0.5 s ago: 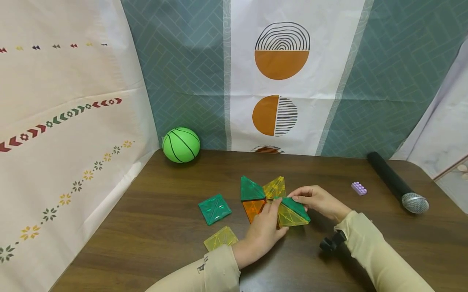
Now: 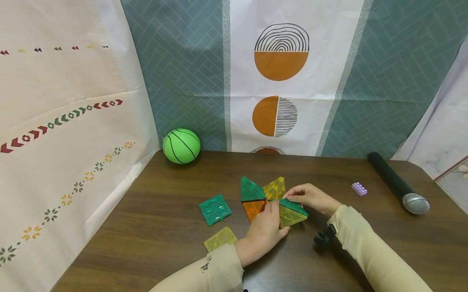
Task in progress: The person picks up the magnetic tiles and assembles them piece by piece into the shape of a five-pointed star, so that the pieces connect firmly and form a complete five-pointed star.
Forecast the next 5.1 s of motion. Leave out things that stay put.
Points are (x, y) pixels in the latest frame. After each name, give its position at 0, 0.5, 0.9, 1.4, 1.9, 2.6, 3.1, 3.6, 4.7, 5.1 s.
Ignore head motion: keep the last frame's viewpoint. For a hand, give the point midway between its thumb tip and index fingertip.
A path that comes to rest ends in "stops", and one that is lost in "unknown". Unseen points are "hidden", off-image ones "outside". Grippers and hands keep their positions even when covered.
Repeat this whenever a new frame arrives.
yellow magnetic tile pair: (220, 240) (220, 240) (220, 240) (220, 240) (220, 240) (225, 248) (227, 246) (231, 246) (254, 228) (263, 223)
left hand: (282, 216) (282, 216) (282, 215) (278, 215) (251, 228) (225, 252) (225, 251) (228, 251) (253, 232) (262, 227)
right hand: (285, 200) (282, 198) (282, 200) (288, 195) (282, 201) (248, 240) (240, 249) (243, 249) (267, 225) (274, 224)

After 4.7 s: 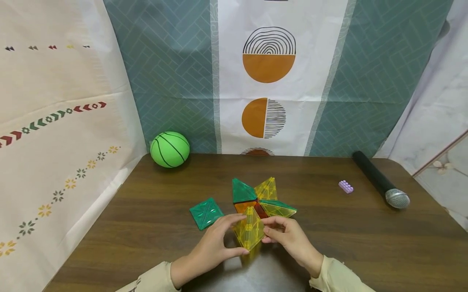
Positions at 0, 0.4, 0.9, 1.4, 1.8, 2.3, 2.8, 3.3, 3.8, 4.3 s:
yellow magnetic tile pair: (249, 230) (258, 224) (260, 223) (261, 224) (261, 224) (252, 228) stops
left hand: (246, 234) (254, 228) (256, 226) (258, 229) (251, 225) (223, 205) (205, 201) (204, 212) (205, 215) (206, 216)
right hand: (260, 226) (267, 225) (268, 224) (268, 226) (269, 222) (260, 207) (238, 199) (222, 203) (215, 208) (214, 208)

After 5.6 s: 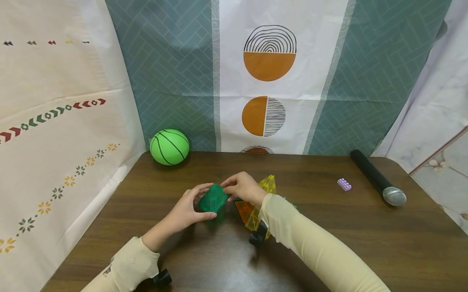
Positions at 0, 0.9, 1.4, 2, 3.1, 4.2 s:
green magnetic tile pair: (214, 200) (227, 203) (231, 207) (234, 209) (237, 212) (239, 212)
left hand: (213, 199) (213, 203) (218, 212) (225, 217) (225, 215) (222, 197)
right hand: (219, 189) (223, 188) (221, 193) (221, 199) (224, 207) (231, 191)

